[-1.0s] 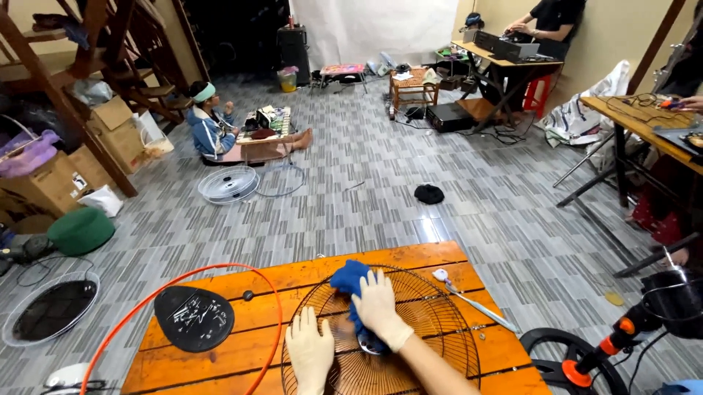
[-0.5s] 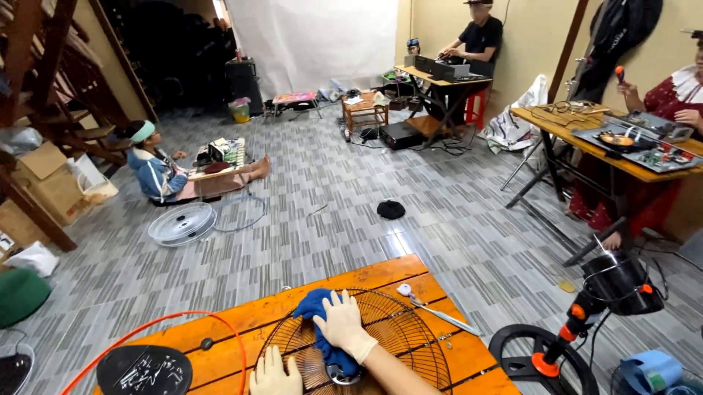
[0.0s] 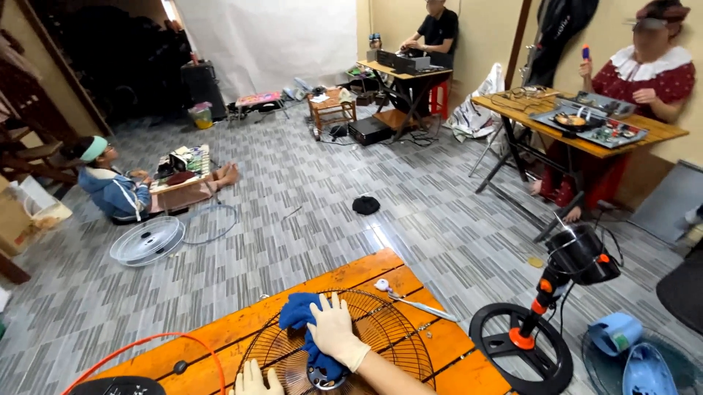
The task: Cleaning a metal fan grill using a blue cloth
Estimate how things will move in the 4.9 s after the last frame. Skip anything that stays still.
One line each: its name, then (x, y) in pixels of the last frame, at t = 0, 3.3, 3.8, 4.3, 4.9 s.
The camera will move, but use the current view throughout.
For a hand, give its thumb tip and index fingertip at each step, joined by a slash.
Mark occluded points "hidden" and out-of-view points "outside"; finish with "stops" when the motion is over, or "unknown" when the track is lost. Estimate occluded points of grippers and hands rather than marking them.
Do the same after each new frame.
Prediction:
blue cloth: (308, 329) (310, 325) (319, 322) (317, 316) (321, 323)
right hand: (306, 325)/(311, 304) (307, 327)/(315, 307) (314, 313)/(321, 295) (312, 320)/(320, 298) (319, 316)/(325, 294)

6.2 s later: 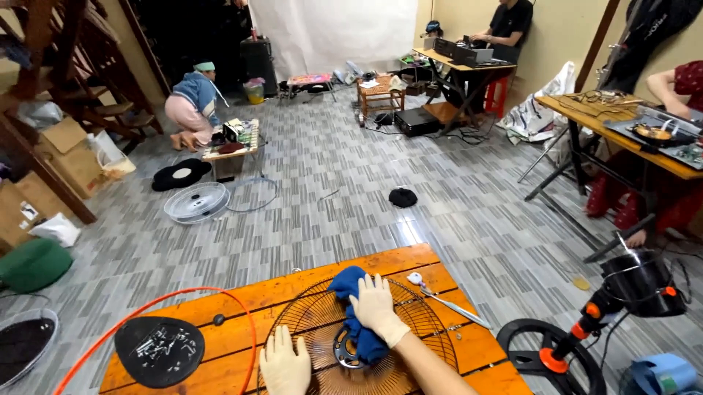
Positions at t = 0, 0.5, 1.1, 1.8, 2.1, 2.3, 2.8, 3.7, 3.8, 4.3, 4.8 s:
blue cloth: (355, 307) (354, 310) (356, 310) (356, 313) (357, 313) (358, 314) (365, 314) (373, 316) stops
right hand: (349, 296)/(361, 277) (351, 308)/(358, 285) (353, 294)/(358, 276) (353, 300)/(360, 280) (354, 298)/(361, 279) (355, 300)/(361, 279) (361, 299)/(366, 279) (369, 295)/(375, 278) (368, 301)/(376, 281) (370, 308)/(375, 289) (372, 302)/(380, 282)

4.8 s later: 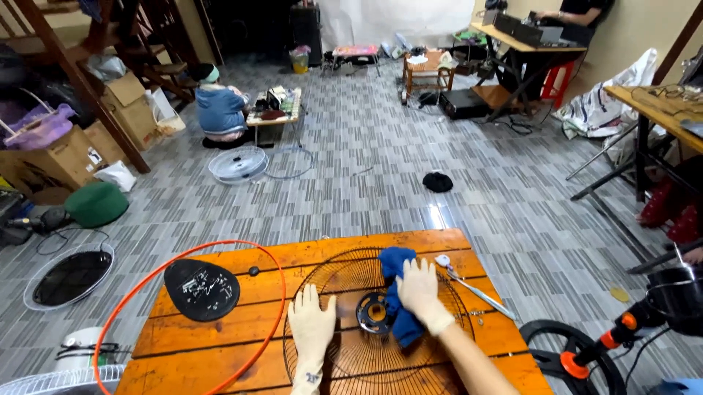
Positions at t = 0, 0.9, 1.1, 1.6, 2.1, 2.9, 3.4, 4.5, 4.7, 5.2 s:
blue cloth: (397, 293) (402, 293) (401, 294) (404, 293) (405, 293) (410, 294) (413, 296) (418, 300) stops
right hand: (396, 277)/(407, 259) (402, 277)/(414, 268) (400, 286)/(408, 268) (405, 277)/(414, 266) (404, 283)/(415, 269) (411, 284)/(413, 270) (415, 288)/(421, 273) (420, 291)/(419, 276) (419, 296)/(423, 276) (423, 299)/(428, 280)

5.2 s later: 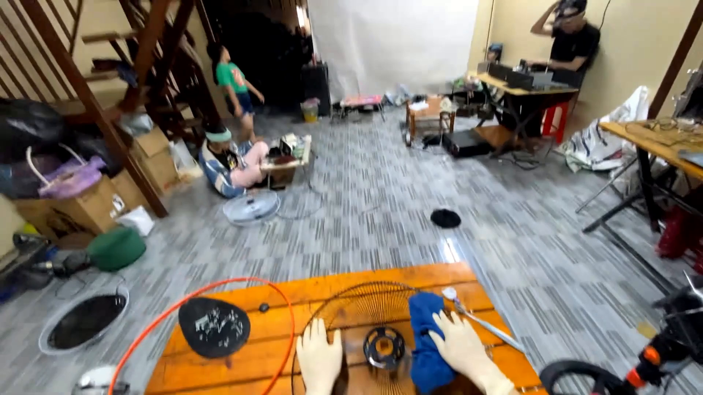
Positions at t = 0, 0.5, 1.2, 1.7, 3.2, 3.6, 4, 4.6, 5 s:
blue cloth: (427, 339) (428, 339) (434, 347) (444, 348) (422, 335) (412, 369) (529, 359) (464, 352) (461, 352)
right hand: (429, 333)/(434, 313) (428, 329)/(430, 310) (426, 334)/(424, 313) (441, 329)/(442, 312) (413, 348)/(409, 329) (399, 392)/(389, 383) (514, 359)/(518, 346) (438, 337)/(440, 328) (436, 335)/(435, 326)

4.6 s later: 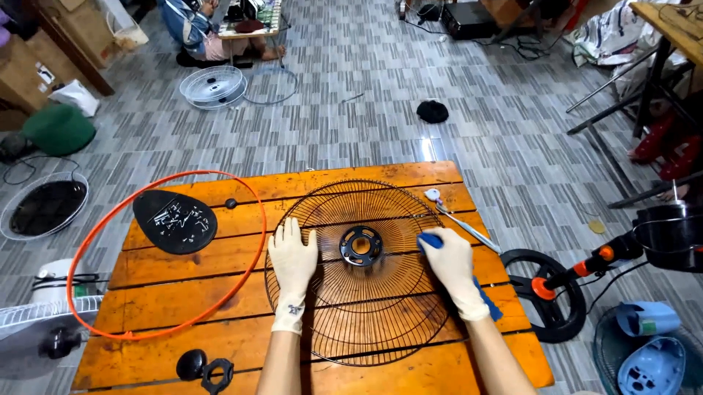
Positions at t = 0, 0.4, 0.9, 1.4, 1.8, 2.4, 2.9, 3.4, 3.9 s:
blue cloth: (445, 255) (441, 255) (442, 251) (434, 242) (421, 227) (449, 248) (444, 266) (438, 272) (440, 274)
right hand: (420, 240)/(423, 232) (418, 238)/(418, 230) (428, 246)/(430, 236) (422, 238)/(418, 228) (411, 226)/(408, 215) (439, 256)/(434, 247) (435, 272)/(430, 267) (418, 271)/(413, 266) (417, 276)/(415, 267)

